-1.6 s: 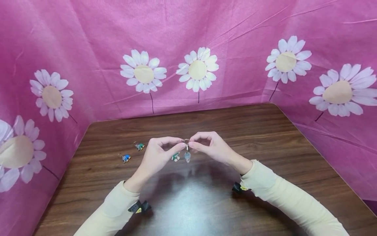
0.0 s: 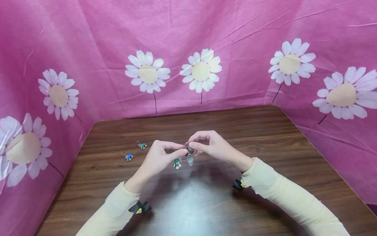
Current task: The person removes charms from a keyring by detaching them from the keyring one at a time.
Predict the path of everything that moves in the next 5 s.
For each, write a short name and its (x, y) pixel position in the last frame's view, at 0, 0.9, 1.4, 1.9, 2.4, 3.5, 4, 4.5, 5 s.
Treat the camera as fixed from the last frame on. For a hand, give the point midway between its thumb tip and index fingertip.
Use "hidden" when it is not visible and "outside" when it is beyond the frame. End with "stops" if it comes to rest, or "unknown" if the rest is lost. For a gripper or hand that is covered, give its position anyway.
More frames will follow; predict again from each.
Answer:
pale blue and pink charm: (190, 160) (193, 162) (195, 166) (190, 161) (188, 159) (189, 163) (193, 162) (188, 156) (191, 156)
keyring with silver key: (189, 149) (192, 151) (194, 157) (190, 153) (189, 150) (191, 156) (193, 155) (190, 149) (191, 146)
left hand: (190, 152) (192, 157) (193, 161) (191, 153) (189, 150) (192, 153) (194, 154) (191, 146) (194, 149)
right hand: (192, 146) (194, 149) (195, 155) (196, 154) (195, 154) (193, 156) (195, 154) (195, 149) (196, 145)

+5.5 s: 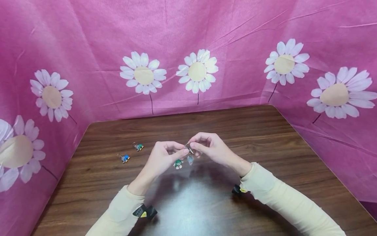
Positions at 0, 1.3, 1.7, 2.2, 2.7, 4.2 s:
pale blue and pink charm: (190, 159) (188, 164) (189, 159) (191, 163) (195, 169) (196, 169)
keyring with silver key: (189, 149) (188, 154) (189, 150) (191, 152) (194, 159) (194, 160)
right hand: (193, 147) (191, 151) (195, 151) (196, 152) (196, 159) (198, 162)

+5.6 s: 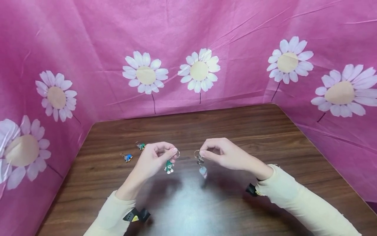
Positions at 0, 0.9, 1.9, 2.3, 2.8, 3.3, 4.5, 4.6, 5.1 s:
green and white figure charm: (169, 167) (153, 147) (150, 140) stops
pale blue and pink charm: (203, 171) (199, 158) (198, 160) (198, 160) (196, 160) (193, 157) (190, 158) (189, 159) (185, 159)
keyring with silver key: (199, 157) (201, 145) (200, 148) (199, 148) (198, 147) (195, 143) (189, 145) stops
left hand: (181, 153) (157, 133) (152, 127) (145, 131) (139, 137) (139, 138) (193, 152) (193, 153) (189, 152)
right hand: (205, 156) (205, 141) (203, 144) (202, 144) (201, 143) (198, 139) (192, 142) stops

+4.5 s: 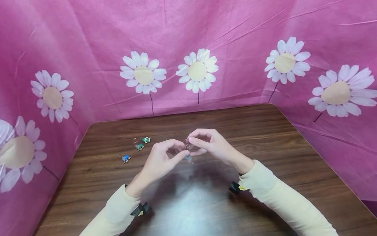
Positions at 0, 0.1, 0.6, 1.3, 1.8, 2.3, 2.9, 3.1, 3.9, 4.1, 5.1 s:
pale blue and pink charm: (188, 159) (188, 159) (183, 159) (184, 167) (180, 170) (179, 164) (182, 163) (182, 163) (181, 161) (178, 158) (175, 150)
keyring with silver key: (188, 146) (188, 146) (189, 148) (193, 151) (194, 151) (194, 151) (197, 154) (196, 154) (194, 152) (192, 150) (184, 137)
left hand: (191, 152) (191, 153) (188, 153) (187, 159) (191, 157) (189, 155) (191, 152) (191, 152) (190, 150) (188, 147) (185, 140)
right hand: (191, 142) (191, 143) (192, 145) (192, 146) (193, 148) (193, 148) (196, 151) (196, 152) (193, 151) (191, 149) (189, 138)

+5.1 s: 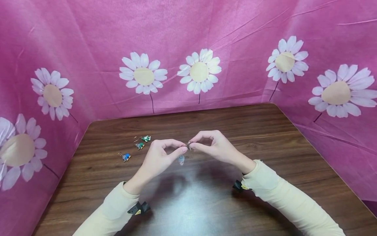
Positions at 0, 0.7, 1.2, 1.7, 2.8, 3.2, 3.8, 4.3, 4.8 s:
pale blue and pink charm: (181, 160) (184, 163) (183, 162) (186, 166) (184, 164) (183, 163) (183, 166) (182, 165) (181, 163)
keyring with silver key: (190, 146) (190, 152) (190, 149) (192, 153) (191, 152) (191, 151) (190, 153) (189, 157) (188, 153)
right hand: (194, 147) (195, 152) (197, 150) (198, 151) (196, 151) (196, 152) (196, 151) (193, 155) (192, 154)

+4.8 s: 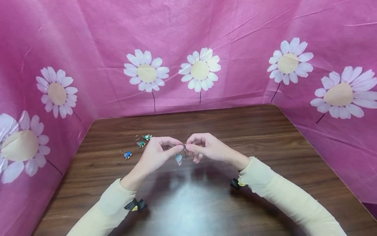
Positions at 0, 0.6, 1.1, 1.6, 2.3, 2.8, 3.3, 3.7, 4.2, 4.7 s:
pale blue and pink charm: (178, 159) (177, 159) (177, 161) (177, 159) (181, 159) (180, 158) (173, 154) (144, 148) (139, 147) (132, 146)
keyring with silver key: (185, 149) (184, 149) (184, 154) (184, 150) (189, 150) (189, 154) (197, 147) (218, 137) (222, 140) (222, 137)
left hand: (187, 148) (185, 149) (185, 150) (184, 148) (189, 148) (188, 148) (176, 144) (146, 134) (136, 136) (129, 138)
right hand: (190, 150) (189, 151) (188, 152) (189, 153) (193, 147) (190, 151) (200, 142) (220, 132) (225, 134) (227, 133)

